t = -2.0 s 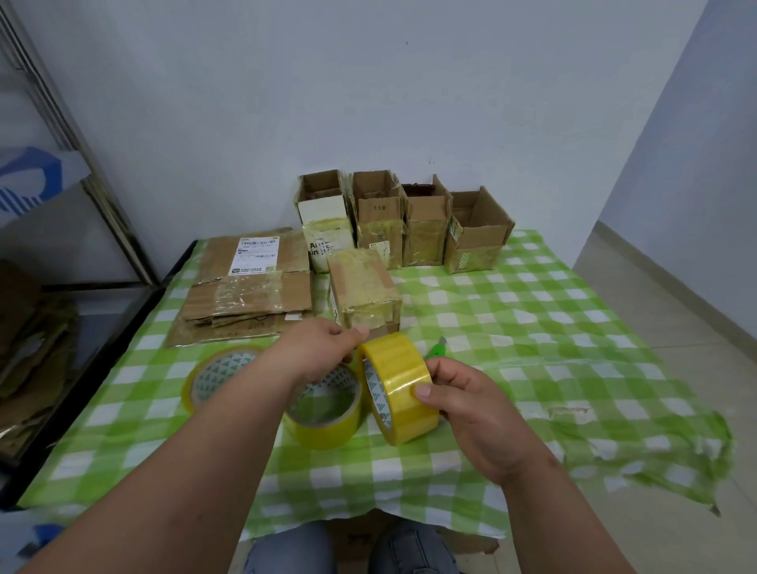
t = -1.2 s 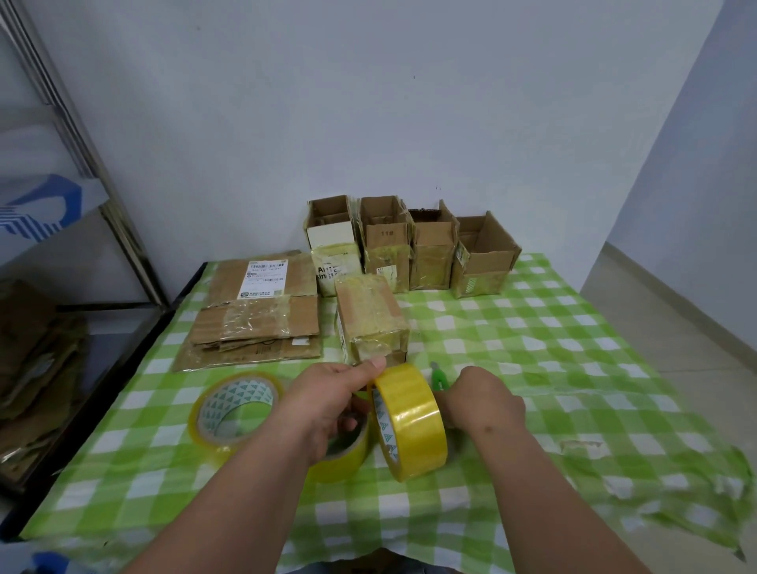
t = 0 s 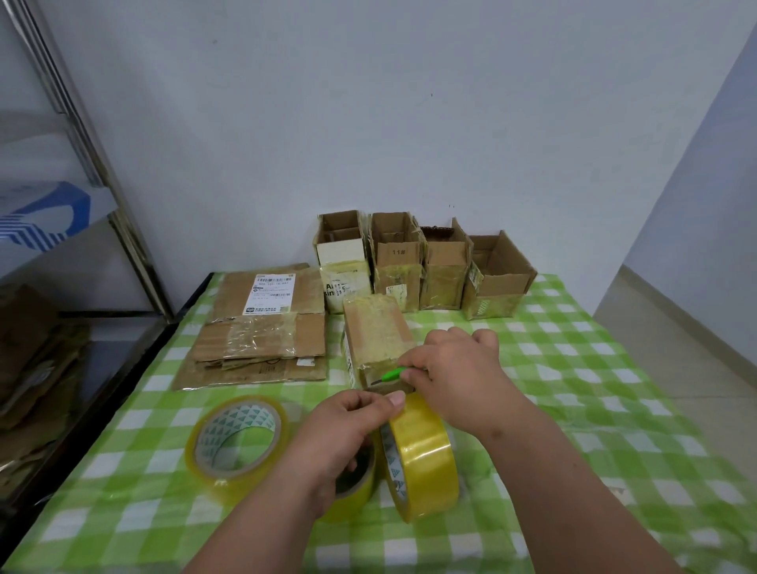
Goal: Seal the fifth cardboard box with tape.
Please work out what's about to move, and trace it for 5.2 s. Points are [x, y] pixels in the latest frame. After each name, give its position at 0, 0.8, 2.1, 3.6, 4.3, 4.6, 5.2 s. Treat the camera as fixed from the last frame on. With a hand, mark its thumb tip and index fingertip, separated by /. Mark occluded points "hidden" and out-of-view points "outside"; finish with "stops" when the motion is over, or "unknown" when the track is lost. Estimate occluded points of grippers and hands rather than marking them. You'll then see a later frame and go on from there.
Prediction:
thick yellow tape roll: [419, 456] [420, 459] [421, 468] [433, 440] [428, 442] [419, 455] [412, 418]
green utility knife: [394, 374] [425, 375] hidden [467, 421] stops
thin yellow tape roll: [351, 483] [351, 483] [351, 483] [319, 478] [279, 476] stops
wide yellowish tape roll: [239, 447] [239, 447] [239, 447] [216, 429] [174, 430] stops
left hand: [400, 389]/[392, 406] [406, 408]/[396, 408] [396, 362]/[388, 322] [292, 430]/[333, 410] [349, 339]/[361, 311] [416, 373]/[410, 377] [355, 345]/[362, 356]
right hand: [398, 356]/[390, 351] [429, 361]/[422, 357] [405, 398]/[408, 403] [431, 377]/[436, 381] [424, 372]/[426, 382] [399, 379]/[410, 400] [399, 455]/[409, 428]

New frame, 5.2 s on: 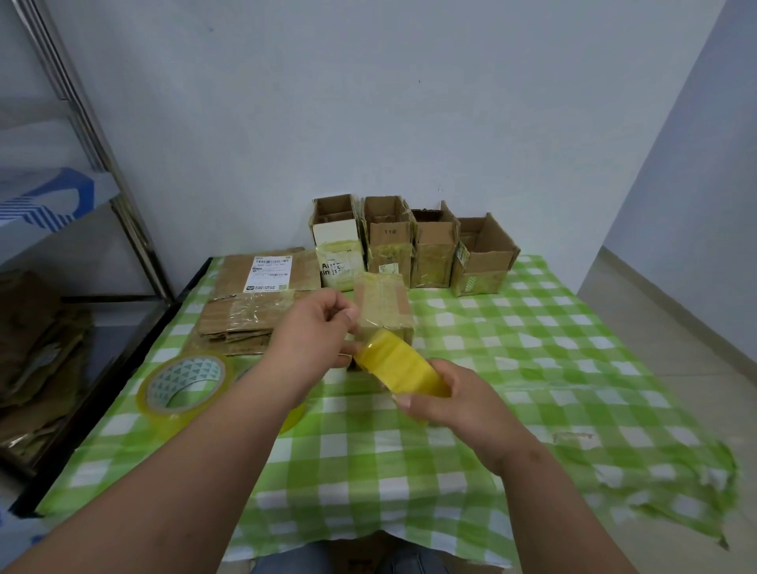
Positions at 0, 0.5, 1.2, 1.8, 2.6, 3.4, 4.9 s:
thick yellow tape roll: [402, 370] [409, 354] [482, 334] [468, 332] [450, 339] [446, 343] [435, 357]
left hand: [350, 309]/[357, 318] [327, 298]/[333, 306] [323, 304]/[322, 301] [325, 313]/[327, 311] [335, 303]/[342, 295] [384, 329]/[378, 290] [354, 322]/[353, 300]
right hand: [391, 400]/[399, 381] [434, 340]/[432, 351] [468, 287]/[480, 309] [444, 287]/[462, 308] [428, 296]/[443, 311] [420, 301]/[433, 315] [396, 323]/[402, 318]

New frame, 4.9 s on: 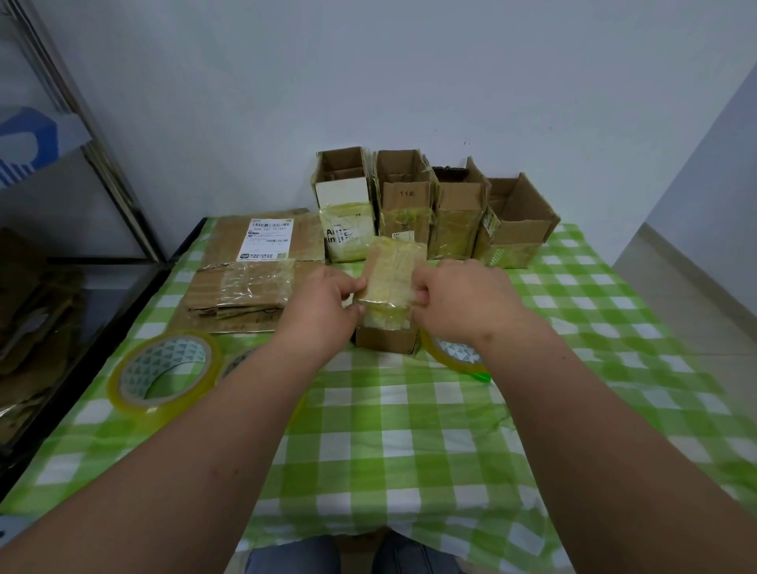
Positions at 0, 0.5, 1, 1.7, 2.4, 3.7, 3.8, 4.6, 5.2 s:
thick yellow tape roll: [457, 348] [474, 325] [440, 357] [399, 430] [392, 446] [394, 433] [394, 435] stops
small closed cardboard box: [390, 295] [392, 293] [392, 291] [408, 333] [401, 325] stops
green utility knife: [479, 376] [479, 376] [479, 376] [479, 376] [479, 376] [467, 368] [472, 368] [463, 374] [406, 348]
left hand: [362, 301]/[361, 275] [360, 305]/[367, 283] [328, 283]/[348, 262] [372, 339]/[373, 301] [362, 313]/[367, 283] [354, 370]/[358, 381] stops
right hand: [412, 306]/[419, 300] [460, 319]/[464, 271] [417, 337]/[440, 302] [395, 435]/[395, 407] [402, 433]/[383, 426] [476, 371]/[482, 354] [491, 374]/[490, 361] [494, 371]/[483, 383] [422, 345]/[413, 340]

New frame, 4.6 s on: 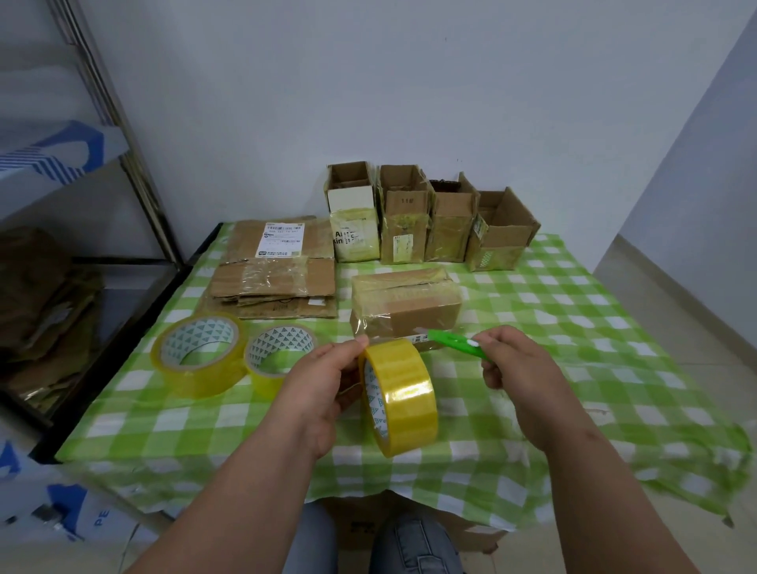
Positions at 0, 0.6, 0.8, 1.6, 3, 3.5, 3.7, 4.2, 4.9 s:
green utility knife: [457, 343] [409, 316] [403, 318] [401, 322] [418, 330] [439, 360] [430, 363] hidden hidden
left hand: [367, 341]/[369, 350] [369, 339]/[371, 349] [368, 340]/[371, 349] [364, 341]/[371, 346] [361, 345]/[370, 348] [365, 346]/[373, 348] [364, 347]/[372, 347] [358, 325]/[333, 322] [387, 331]/[389, 304]
right hand: [482, 341]/[473, 350] [422, 317]/[415, 310] [417, 317]/[411, 312] [423, 316]/[407, 308] [439, 322]/[423, 318] [459, 358]/[454, 339] [426, 330]/[421, 338] [388, 345]/[383, 349] [406, 347]/[410, 348]

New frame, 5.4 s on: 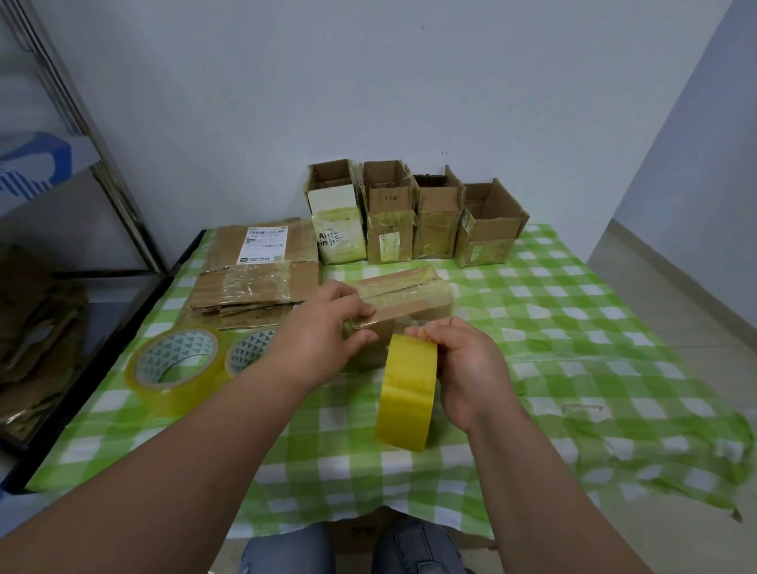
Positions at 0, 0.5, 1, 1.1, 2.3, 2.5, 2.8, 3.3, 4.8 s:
thick yellow tape roll: [407, 392] [420, 373] [419, 378] [426, 386] [445, 458] [444, 525] outside outside [479, 393]
small closed cardboard box: [394, 310] [374, 317] [370, 320] [367, 323] [367, 333] stops
left hand: [375, 333]/[371, 310] [324, 314]/[327, 278] [319, 298]/[318, 274] [315, 292]/[321, 268] [433, 301]/[426, 312] [420, 345]/[409, 343] [403, 362]/[397, 362] [361, 335]/[358, 350] [288, 310]/[294, 308]
right hand: [417, 334]/[419, 334] [430, 324]/[442, 327] [426, 323]/[438, 329] [431, 330]/[440, 332] [419, 319]/[431, 329] [416, 339]/[421, 348] [402, 358]/[410, 374] [368, 363]/[374, 348] [473, 324]/[478, 341]

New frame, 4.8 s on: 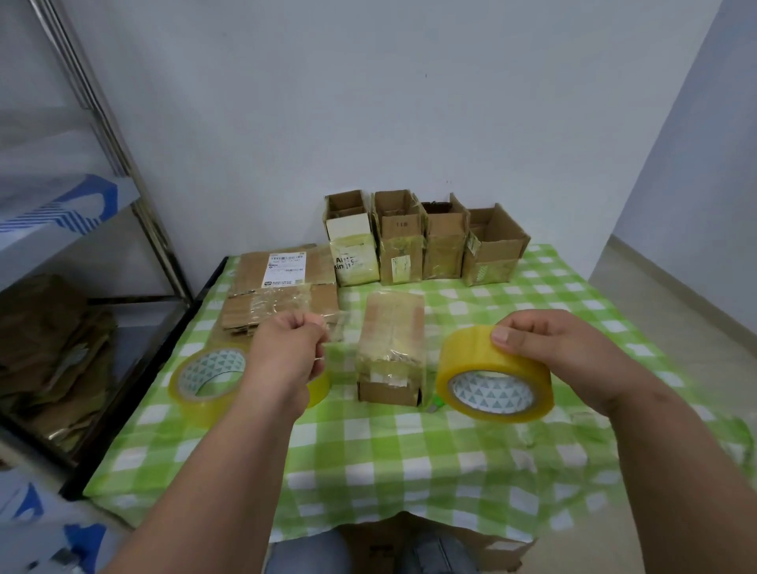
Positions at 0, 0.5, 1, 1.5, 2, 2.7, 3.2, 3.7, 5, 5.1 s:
thick yellow tape roll: [493, 375] [494, 367] [472, 374] [470, 377] [459, 393] [429, 396] [429, 396] [429, 396] [418, 384] [412, 389]
small closed cardboard box: [392, 348] [392, 348] [392, 348] [392, 348] [394, 348] [389, 349] [388, 349] [386, 347] [388, 326] [390, 328]
left hand: [315, 328]/[323, 325] [324, 356]/[328, 351] [347, 356]/[341, 368] [347, 356]/[350, 334] [376, 357]/[388, 330] [379, 361]/[384, 331] [357, 362]/[375, 335] [370, 355]/[373, 328] [386, 337]/[349, 310] [381, 340]/[351, 307]
right hand: [483, 335]/[488, 351] [465, 324]/[493, 349] [445, 340]/[468, 355] [446, 338]/[441, 341] [422, 353]/[413, 355] [407, 359]/[422, 353] [432, 356]/[415, 353] [419, 347]/[419, 346] [414, 367]/[404, 337] [410, 369]/[402, 341]

